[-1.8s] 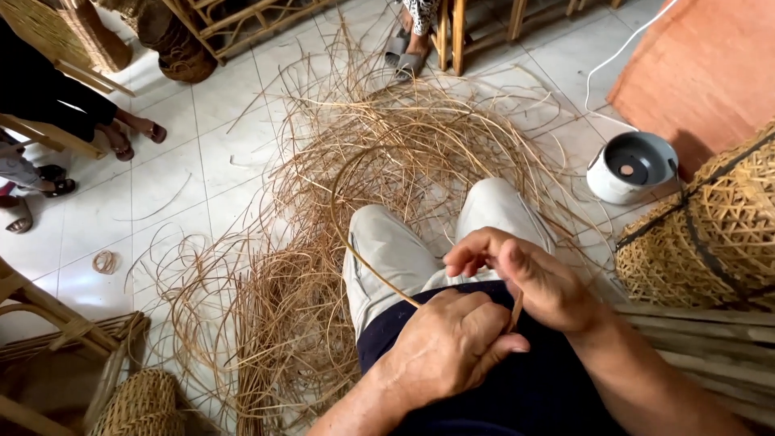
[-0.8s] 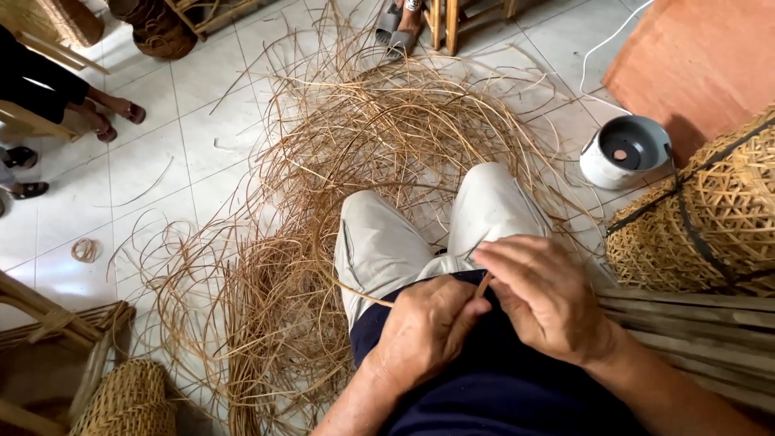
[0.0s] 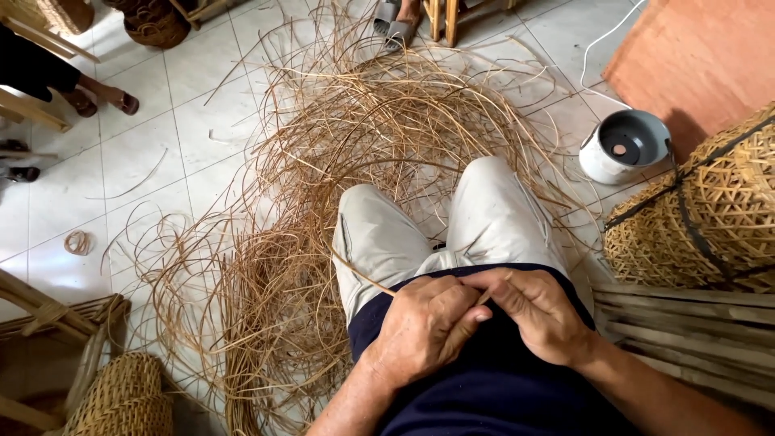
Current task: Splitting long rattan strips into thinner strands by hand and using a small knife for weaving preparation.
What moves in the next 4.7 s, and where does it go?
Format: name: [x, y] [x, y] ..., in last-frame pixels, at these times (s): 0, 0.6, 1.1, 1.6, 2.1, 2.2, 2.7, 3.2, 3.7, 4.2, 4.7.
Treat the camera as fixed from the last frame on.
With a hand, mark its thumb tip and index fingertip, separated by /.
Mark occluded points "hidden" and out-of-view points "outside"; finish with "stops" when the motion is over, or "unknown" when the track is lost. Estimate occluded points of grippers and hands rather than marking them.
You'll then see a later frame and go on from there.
long rattan strip: [361, 274] [343, 228] [458, 124] [451, 131] [381, 154] [471, 226] [411, 139] [386, 56] [387, 253] [356, 183] [363, 204]
left hand: [488, 311]/[481, 301] [527, 328]/[502, 298] [585, 342]/[558, 267] [544, 266]/[523, 256] [502, 287]/[490, 235] [486, 269]/[460, 200] [202, 82]/[209, 84] outside [309, 249]/[310, 259] [344, 289]/[334, 264] [482, 306]/[493, 258]
right hand: [496, 286]/[463, 286] [538, 304]/[524, 287] [583, 273]/[544, 291] [561, 271]/[531, 295] [556, 253]/[544, 290] [590, 258]/[589, 296] outside outside [560, 288]/[540, 308] [486, 276]/[466, 282] [529, 280]/[510, 297]

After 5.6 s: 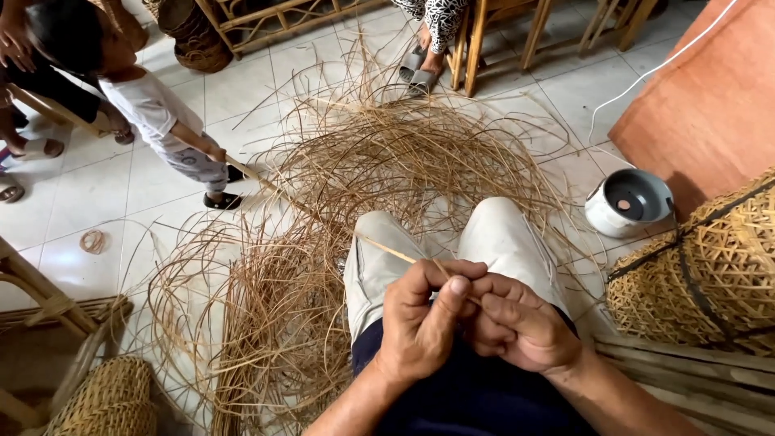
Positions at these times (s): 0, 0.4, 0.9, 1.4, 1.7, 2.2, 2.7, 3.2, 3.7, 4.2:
long rattan strip: [387, 249] [338, 240] [358, 268] [381, 271] [372, 279] [344, 245] [377, 209] [388, 225] [376, 208] [471, 272]
left hand: [463, 288]/[455, 296] [403, 246]/[409, 257] [481, 303]/[475, 295] [499, 295]/[494, 292] [463, 276]/[463, 280] [454, 289]/[442, 278] [510, 271]/[515, 239] [497, 229]/[502, 233] [482, 284]/[467, 248] [444, 232]/[448, 238]
right hand: [491, 303]/[469, 308] [498, 302]/[487, 313] [522, 312]/[501, 308] [522, 299]/[505, 303] [509, 303]/[491, 309] [515, 302]/[495, 308] [539, 299]/[507, 274] [535, 267]/[509, 264] [530, 282]/[495, 277] [518, 289]/[487, 293]

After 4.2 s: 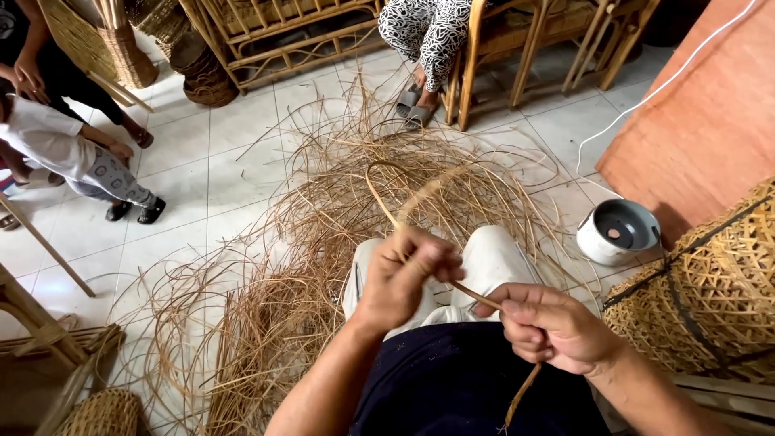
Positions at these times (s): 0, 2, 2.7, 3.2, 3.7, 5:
long rattan strip: [466, 291] [443, 113] [402, 330] [480, 311] [443, 247] [469, 228]
left hand: [440, 251]/[443, 258] [372, 119]/[377, 125] [319, 395]/[299, 351] [485, 328]/[472, 291] [459, 292]/[459, 286] [475, 246]/[485, 237]
right hand: [512, 308]/[482, 312] [774, 266]/[746, 227] [464, 320]/[452, 338] [505, 312]/[471, 312] [481, 301]/[458, 300] [512, 256]/[485, 264]

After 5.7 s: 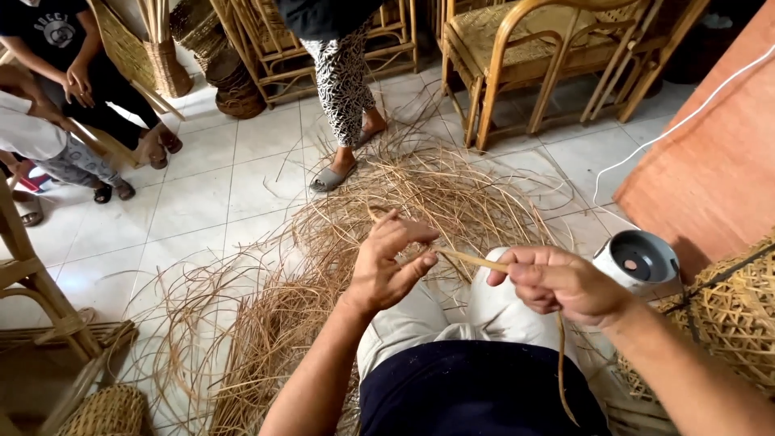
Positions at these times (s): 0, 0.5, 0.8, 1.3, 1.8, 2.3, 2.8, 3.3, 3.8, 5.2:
long rattan strip: [466, 258] [496, 193] [470, 178] [497, 221] [481, 190] [422, 179] [493, 225] [512, 231] [447, 202] [429, 201]
left hand: [438, 258]/[438, 233] [513, 218]/[495, 226] [496, 196]/[513, 202] [475, 239]/[478, 195] [497, 208]/[490, 209] [453, 192]/[485, 205] [467, 248]/[466, 189] [501, 227]/[503, 215] [504, 229]/[519, 209] [458, 218]/[485, 232]
right hand: [514, 267]/[497, 280] [532, 241]/[502, 227] [547, 238]/[511, 228] [551, 250]/[521, 249] [532, 231]/[527, 227] [520, 250]/[496, 227] [557, 260]/[535, 232] [565, 250]/[546, 203] [534, 256]/[489, 231] [519, 258]/[487, 253]

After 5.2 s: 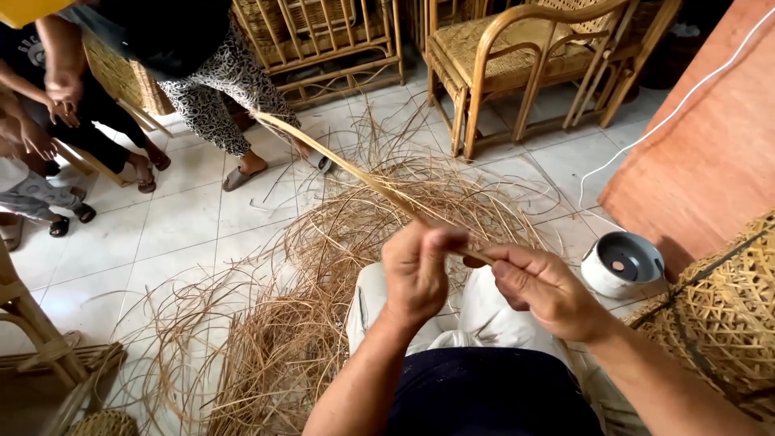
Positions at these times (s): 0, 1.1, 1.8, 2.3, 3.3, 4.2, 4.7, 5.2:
long rattan strip: [412, 212] [481, 313] [483, 263] [454, 267] [480, 320] [448, 255] [468, 293] [532, 214]
left hand: [439, 228]/[467, 241] [489, 305]/[487, 288] [464, 275]/[448, 231] [487, 314]/[490, 298] [467, 291]/[476, 277] [326, 201]/[376, 199] [454, 281]/[467, 271] [523, 248]/[519, 258]
right hand: [503, 264]/[472, 261] [493, 291]/[468, 283] [529, 321]/[491, 303] [508, 328]/[477, 314] [526, 359]/[481, 341] [555, 339]/[508, 320] [544, 348]/[493, 334] [546, 270]/[533, 247]

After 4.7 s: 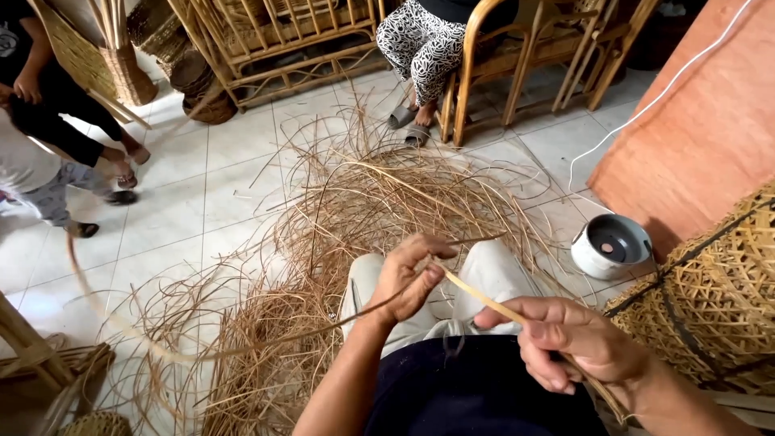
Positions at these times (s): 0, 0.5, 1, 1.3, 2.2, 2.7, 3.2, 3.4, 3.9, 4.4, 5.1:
long rattan strip: [458, 281] [520, 199] [449, 236] [437, 244] [463, 265] [488, 289] [560, 293] [597, 298] [488, 270] [508, 300] [539, 313]
left hand: [443, 270]/[456, 259] [511, 234]/[507, 245] [479, 251]/[509, 242] [459, 251]/[489, 241] [528, 324]/[512, 308] [389, 323]/[379, 282] [551, 303]/[554, 294] [601, 324]/[607, 300] [527, 294]/[529, 307] [465, 263]/[482, 279] [519, 320]/[517, 320]
right hand: [534, 333]/[483, 321] [535, 256]/[522, 233] [549, 292]/[523, 272] [565, 321]/[538, 296] [539, 338]/[510, 309] [556, 331]/[526, 305] [653, 331]/[618, 303] [638, 330]/[614, 293] [602, 347]/[579, 322] [658, 390]/[636, 377] [703, 375]/[672, 361]

